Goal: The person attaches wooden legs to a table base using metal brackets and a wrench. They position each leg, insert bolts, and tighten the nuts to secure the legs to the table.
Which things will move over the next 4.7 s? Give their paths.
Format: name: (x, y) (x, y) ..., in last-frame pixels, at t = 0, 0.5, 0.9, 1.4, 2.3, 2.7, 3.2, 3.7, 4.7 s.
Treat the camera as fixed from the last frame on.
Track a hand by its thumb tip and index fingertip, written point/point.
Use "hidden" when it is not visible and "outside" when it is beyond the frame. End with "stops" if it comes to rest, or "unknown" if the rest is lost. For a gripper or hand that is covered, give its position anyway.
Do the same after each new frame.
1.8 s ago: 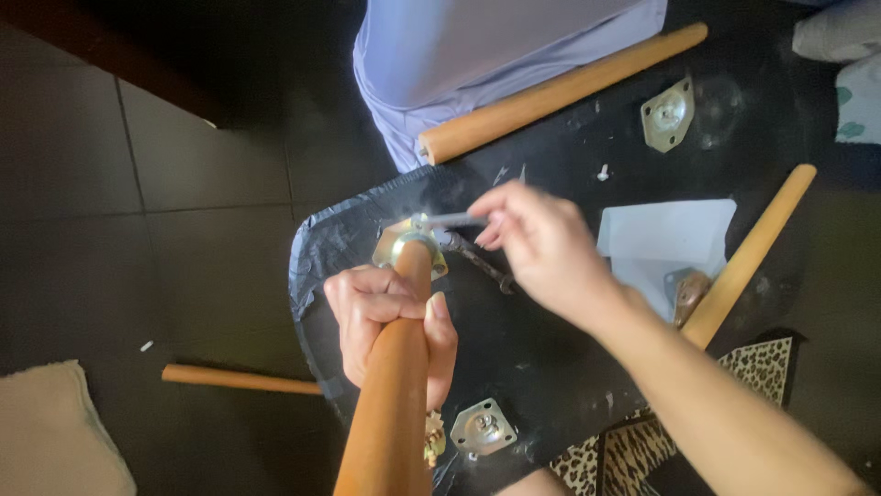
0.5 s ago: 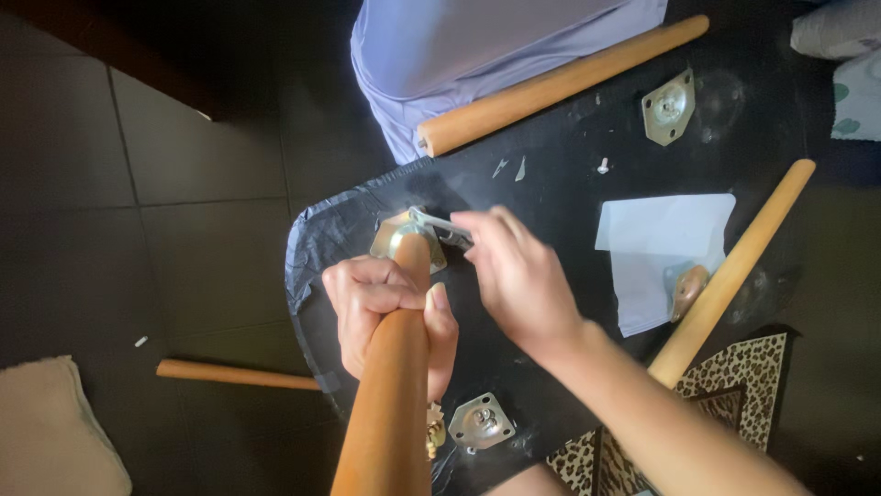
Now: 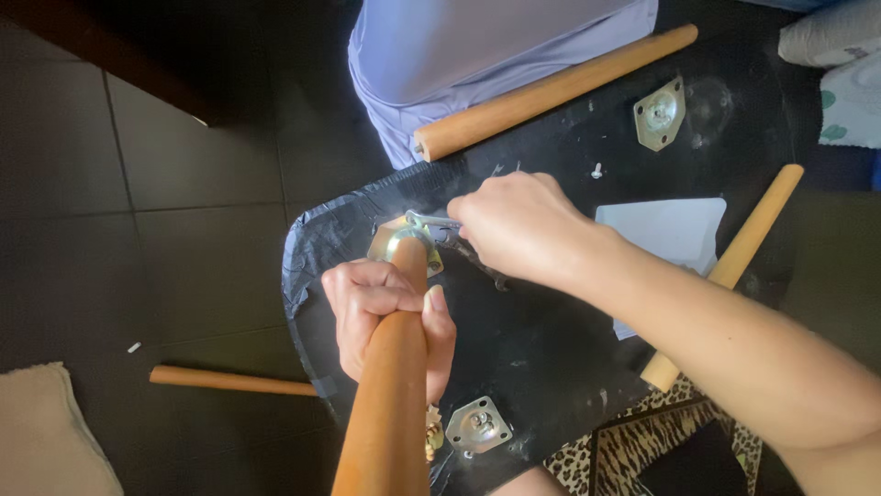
silver combination wrench: (440, 222) (420, 217) hidden hidden hidden hidden hidden (440, 250) hidden
right hand: (467, 234)/(477, 231) (452, 203)/(448, 203) (427, 196)/(431, 191) (418, 225)/(414, 220) (340, 182)/(320, 181) (280, 224)/(266, 235) (399, 250)/(386, 241) (446, 280)/(448, 247) (428, 206)/(425, 195)

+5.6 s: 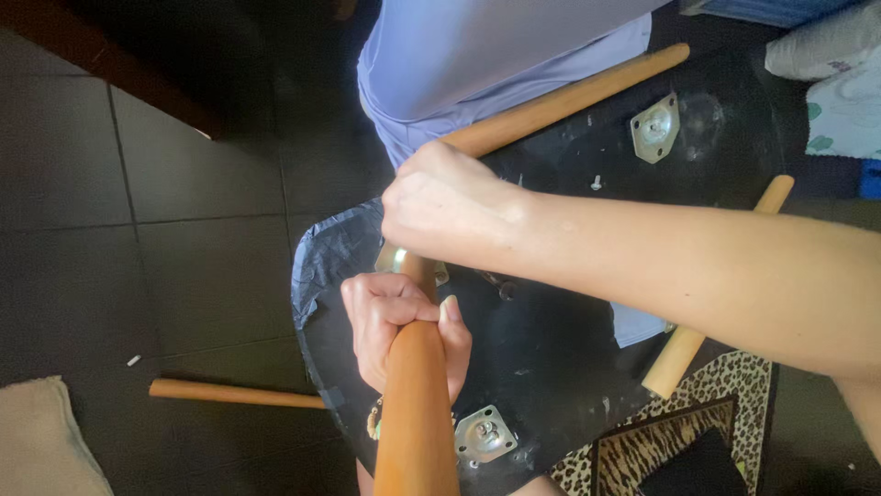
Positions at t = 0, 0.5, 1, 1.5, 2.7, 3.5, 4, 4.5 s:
silver combination wrench: hidden hidden hidden (451, 262) (521, 236) (551, 248) (569, 251) (559, 262)
small metal bolt: hidden hidden hidden (421, 232) (473, 212) (498, 227) (520, 225) (498, 220)
left hand: (451, 294)/(434, 307) (450, 303)/(433, 321) (453, 306)/(434, 322) (459, 309)/(441, 322) (462, 306)/(445, 319) (459, 312)/(436, 330) (471, 307)/(442, 325) (469, 301)/(440, 318)
right hand: (429, 221)/(436, 222) (447, 268)/(447, 266) (450, 250)/(447, 229) (463, 292)/(448, 254) (544, 249)/(528, 236) (571, 253)/(551, 243) (600, 289)/(571, 249) (572, 293)/(563, 260)

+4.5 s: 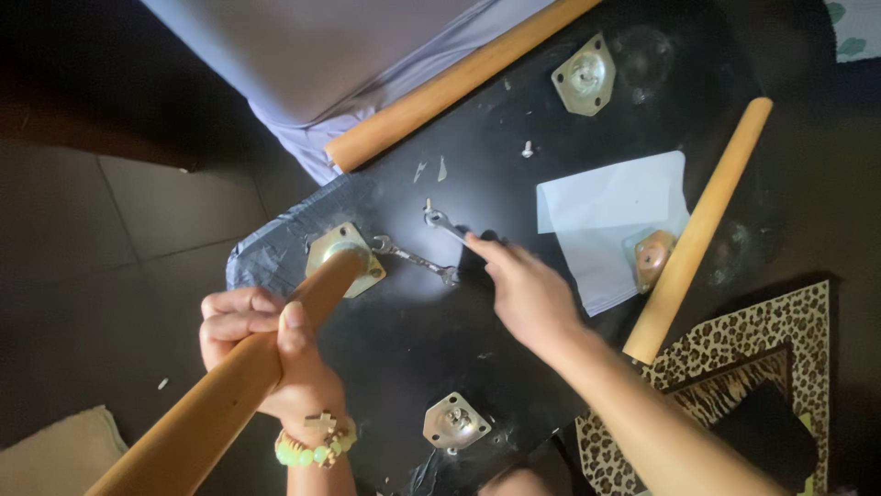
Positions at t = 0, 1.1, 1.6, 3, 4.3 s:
silver combination wrench: (461, 236) (395, 290) (428, 310) (419, 319) (419, 319)
dark double open-ended wrench: (416, 259) (416, 259) (416, 259) (405, 284) (407, 263)
right hand: (489, 265)/(470, 231) (428, 304)/(415, 286) (463, 310)/(468, 302) (414, 301)/(396, 278) (416, 260)/(388, 259)

